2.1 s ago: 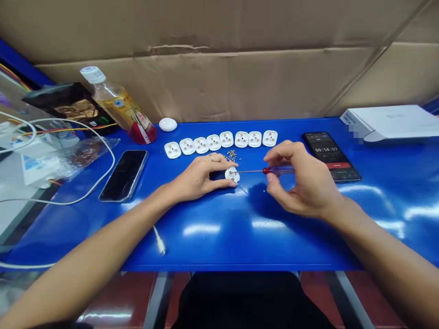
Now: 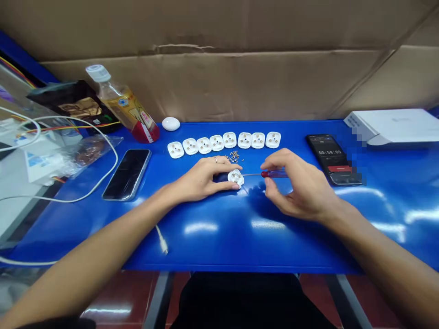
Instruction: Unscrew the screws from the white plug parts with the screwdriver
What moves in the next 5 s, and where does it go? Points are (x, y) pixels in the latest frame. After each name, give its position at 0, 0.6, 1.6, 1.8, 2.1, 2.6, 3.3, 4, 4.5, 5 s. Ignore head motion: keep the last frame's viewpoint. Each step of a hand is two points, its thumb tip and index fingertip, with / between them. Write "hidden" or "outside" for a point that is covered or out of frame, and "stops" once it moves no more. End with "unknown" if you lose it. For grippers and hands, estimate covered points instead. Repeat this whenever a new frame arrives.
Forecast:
red-handled screwdriver: (266, 174) (271, 169) (269, 156) (274, 165) (274, 178) (268, 184) stops
left hand: (240, 189)/(246, 171) (239, 189)/(246, 169) (231, 155)/(245, 158) (234, 160)/(242, 158) (239, 200)/(247, 163) (239, 193)/(245, 173) stops
right hand: (267, 179)/(262, 172) (274, 175)/(271, 169) (272, 162)/(269, 158) (275, 165)/(274, 161) (273, 175)/(270, 173) (266, 180)/(263, 178) (263, 187)/(261, 182) (270, 188)/(261, 183) (264, 189)/(264, 183) (271, 189)/(263, 187)

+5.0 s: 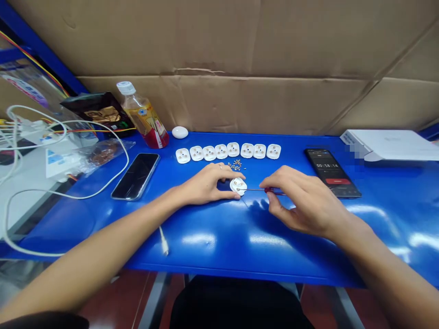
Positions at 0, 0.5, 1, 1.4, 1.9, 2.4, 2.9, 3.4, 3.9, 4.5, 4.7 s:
red-handled screwdriver: (268, 189) (269, 188) (268, 188) (267, 188) (273, 183) (269, 169) (274, 164) (264, 174) (279, 167) (297, 148) (297, 150)
white plug part: (238, 186) (239, 186) (238, 185) (239, 186) (238, 185) (239, 185) (239, 185) (248, 185) (272, 172) (289, 151) (289, 151)
left hand: (242, 199)/(247, 180) (242, 198)/(247, 180) (242, 198)/(247, 180) (242, 198)/(247, 180) (242, 198)/(249, 176) (238, 171)/(241, 168) (238, 172)/(245, 166) (246, 192)/(249, 171) (244, 187)/(247, 166) (245, 187)/(245, 184) (245, 188)/(246, 185)
right hand: (270, 194)/(263, 192) (269, 195)/(262, 184) (268, 191)/(265, 184) (267, 194)/(265, 189) (279, 189)/(269, 186) (272, 178)/(266, 170) (278, 170)/(275, 163) (266, 189)/(256, 176) (270, 180)/(271, 169) (286, 158)/(293, 143) (284, 156)/(289, 141)

